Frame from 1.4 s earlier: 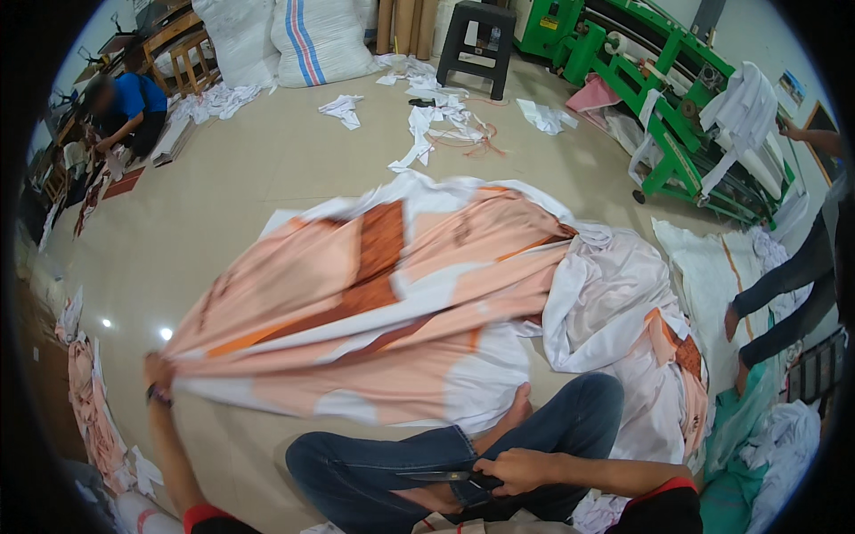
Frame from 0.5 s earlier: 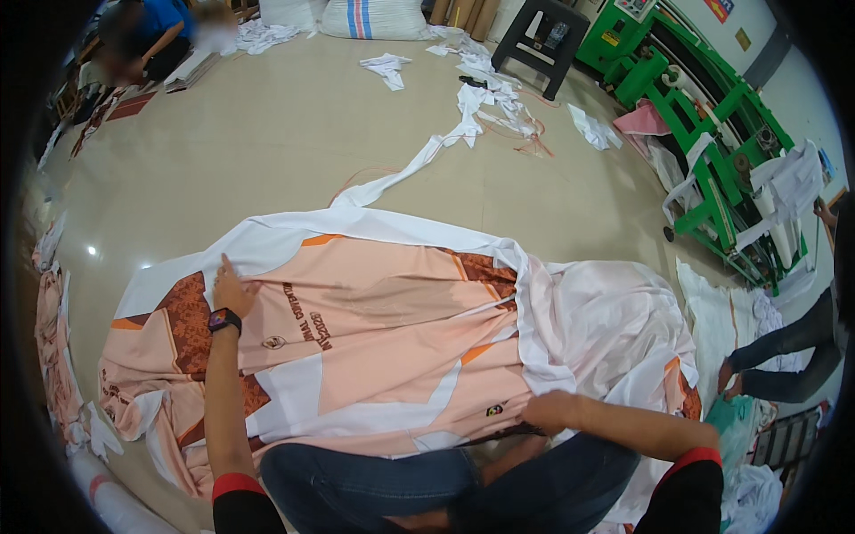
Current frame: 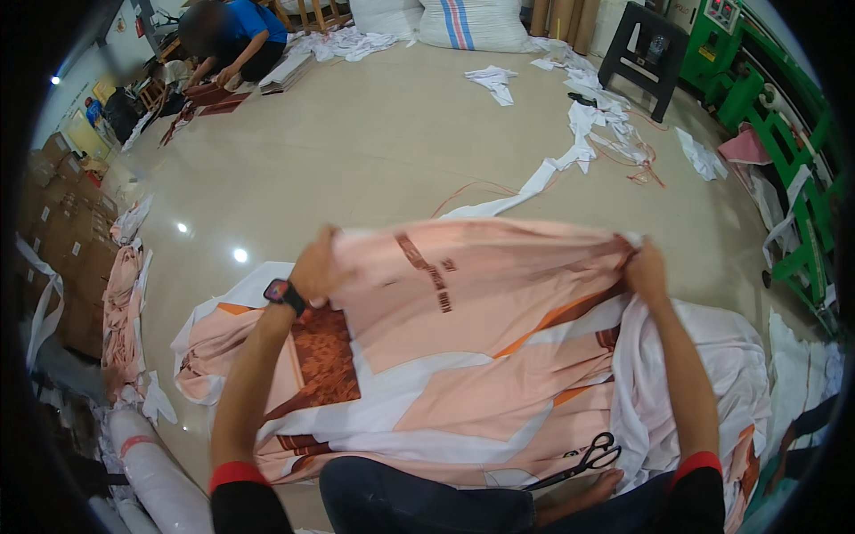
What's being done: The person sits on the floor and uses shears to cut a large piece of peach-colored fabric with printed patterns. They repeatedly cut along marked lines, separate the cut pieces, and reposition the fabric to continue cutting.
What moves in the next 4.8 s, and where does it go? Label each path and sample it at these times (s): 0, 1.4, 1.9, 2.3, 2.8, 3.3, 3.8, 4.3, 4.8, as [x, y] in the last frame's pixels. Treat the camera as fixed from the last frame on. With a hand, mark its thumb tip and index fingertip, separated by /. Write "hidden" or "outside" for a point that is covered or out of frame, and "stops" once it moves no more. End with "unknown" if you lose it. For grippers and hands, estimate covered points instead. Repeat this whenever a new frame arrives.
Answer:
peach and white printed fabric: [454, 340] [486, 247] [496, 274] [495, 270] [480, 268] [466, 274] [479, 240] [477, 236] [492, 267]
black shears: [581, 466] [581, 466] [559, 408] [560, 443] [586, 452] stops
left hand: [348, 282]/[335, 250] [364, 284]/[343, 242] [370, 350]/[362, 295] [369, 302]/[366, 255] [341, 402]/[347, 397] [318, 361]/[318, 346] [356, 252]/[343, 220] [416, 365]/[418, 357] [397, 355]/[398, 344]
right hand: [635, 263]/[636, 255] [606, 330]/[625, 285] [573, 435]/[567, 403] [574, 449]/[570, 443] [615, 355]/[620, 348] [615, 330]/[617, 326] [585, 263]/[587, 242] [603, 422]/[605, 403] [654, 352]/[653, 337]

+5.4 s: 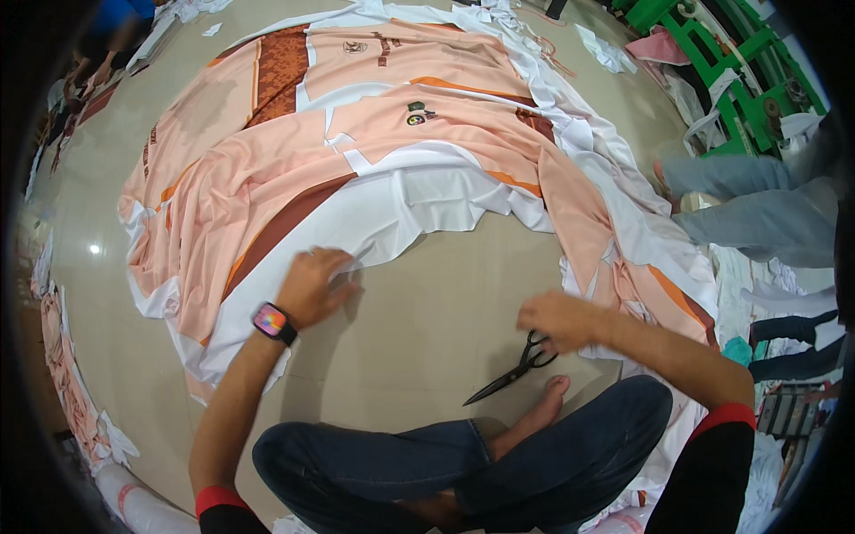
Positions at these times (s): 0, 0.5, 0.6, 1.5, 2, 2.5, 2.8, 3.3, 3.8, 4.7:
peach and white printed fabric: [387, 147] [418, 149] [424, 147] [317, 174] [317, 174] [312, 179] [309, 183] [306, 186] [300, 185] [298, 186]
black shears: [518, 371] [504, 331] [490, 324] [452, 291] [441, 303] [446, 381] [413, 339] [402, 326] [391, 293] [379, 248]
left hand: [348, 285]/[346, 258] [313, 307]/[319, 298] [305, 305]/[310, 296] [443, 322]/[461, 318] [429, 325]/[445, 318] [385, 315]/[385, 308] [383, 320]/[386, 315] [376, 319]/[381, 314] [373, 320]/[376, 319] [373, 325]/[377, 322]
right hand: [543, 336]/[525, 323] [540, 344]/[541, 337] [530, 343]/[531, 335] [468, 316]/[458, 327] [423, 359]/[419, 335] [434, 406]/[438, 409] [405, 365]/[413, 381] [382, 345]/[400, 364] [375, 307]/[392, 334] [356, 257]/[381, 278]

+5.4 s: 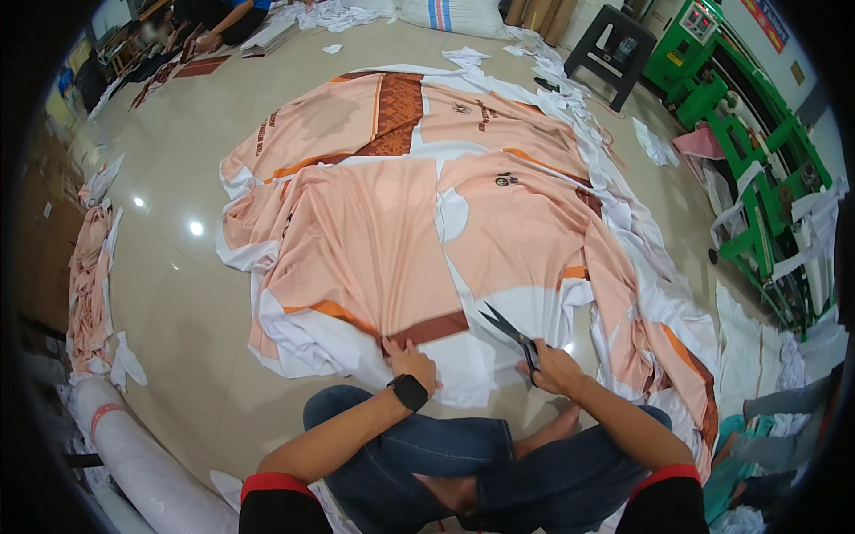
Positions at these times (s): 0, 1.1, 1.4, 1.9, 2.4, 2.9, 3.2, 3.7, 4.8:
peach and white printed fabric: [441, 227] [432, 248] [432, 247] [428, 246] [426, 247] [427, 246] [430, 242] [437, 257] [438, 262]
black shears: [518, 338] [478, 381] [478, 365] [472, 351] [468, 335] [464, 324] [523, 306] [545, 368] [485, 390]
left hand: [439, 384]/[416, 359] [450, 371]/[457, 368] [450, 372]/[457, 370] [450, 373]/[457, 370] [449, 373]/[456, 372] [452, 374]/[460, 373] [419, 321]/[415, 289] [451, 397]/[435, 376] [456, 389]/[459, 382]
right hand: [521, 364]/[540, 347] [470, 388]/[477, 401] [469, 372]/[475, 387] [463, 356]/[471, 375] [461, 340]/[467, 362] [455, 331]/[465, 349] [510, 335]/[525, 323] [536, 392]/[556, 381] [478, 400]/[484, 413]

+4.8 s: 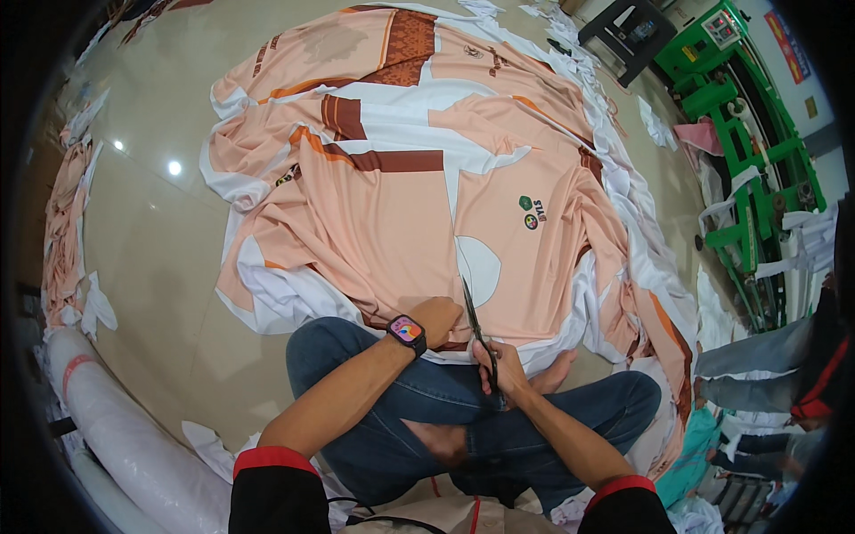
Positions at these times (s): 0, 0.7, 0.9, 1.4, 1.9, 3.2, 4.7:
black shears: [478, 334] [516, 275] [525, 298] [506, 366] [477, 354] [470, 322] [460, 270]
left hand: [446, 331]/[449, 324] [438, 307]/[429, 248] [442, 336]/[432, 272] [451, 340]/[453, 336] [448, 336]/[455, 331] [449, 338]/[452, 334] [443, 304]/[429, 253]
right hand: [472, 343]/[475, 358] [517, 299]/[530, 283] [521, 325]/[538, 314] [513, 376]/[509, 398] [473, 363]/[474, 381] [466, 329]/[466, 349] [454, 282]/[459, 304]

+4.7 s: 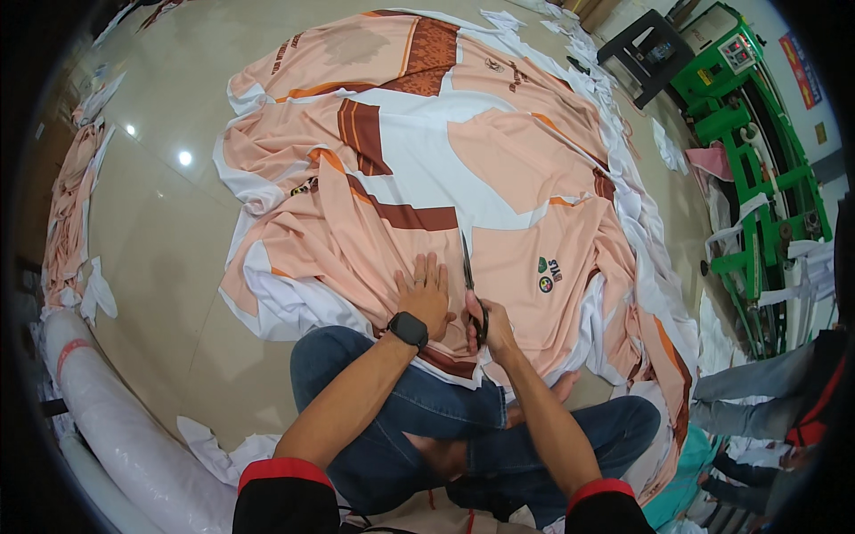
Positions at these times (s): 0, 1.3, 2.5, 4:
peach and white printed fabric: [452, 198] [438, 178] [459, 205] [453, 192]
black shears: [470, 286] [460, 212] [497, 351] [478, 277]
left hand: [450, 317]/[439, 266] [447, 318]/[438, 269] [459, 315]/[443, 253] [456, 315]/[440, 247]
right hand: [463, 297]/[466, 319] [451, 225]/[467, 241] [500, 357]/[497, 382] [465, 284]/[472, 308]

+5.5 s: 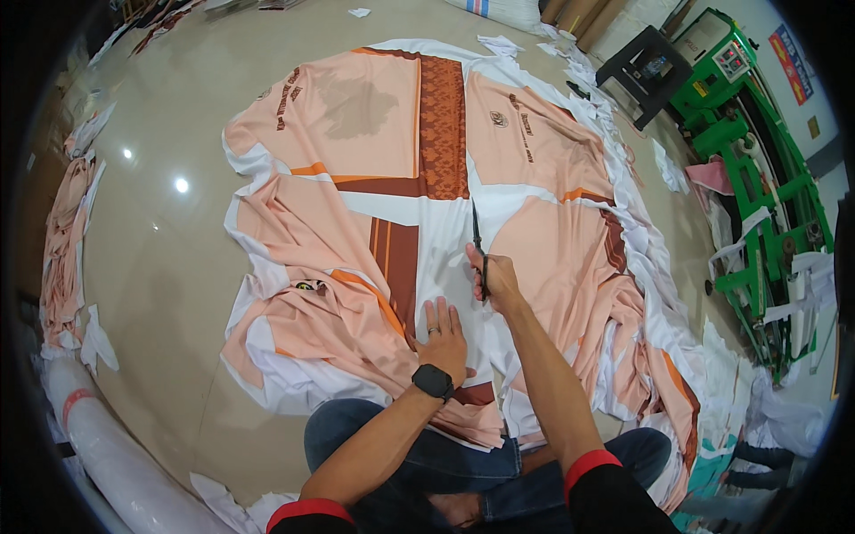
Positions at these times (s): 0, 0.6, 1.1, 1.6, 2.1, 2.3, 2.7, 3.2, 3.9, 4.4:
peach and white printed fabric: [454, 240] [451, 237] [457, 234] [482, 262] [459, 264] [457, 266] [463, 267] [457, 271] [459, 278] [464, 277]
black shears: [478, 246] [476, 228] [524, 290] [563, 351] [517, 372] [522, 382] [536, 381] [501, 353] [512, 358] [499, 339]
left hand: [472, 373]/[450, 309] [473, 374]/[449, 309] [421, 292]/[388, 234] [417, 266]/[391, 242] [311, 249]/[275, 229] [352, 270]/[317, 239] [451, 364]/[450, 292] [441, 368]/[458, 325] [449, 348]/[447, 336] [432, 295]/[445, 287]
right hand: [470, 242]/[476, 269] [465, 228]/[473, 253] [528, 316]/[538, 300] [563, 380]/[571, 359] [529, 403]/[538, 370] [528, 411]/[539, 381] [536, 407]/[538, 404] [504, 363]/[505, 382] [504, 377]/[515, 380] [501, 374]/[522, 373]

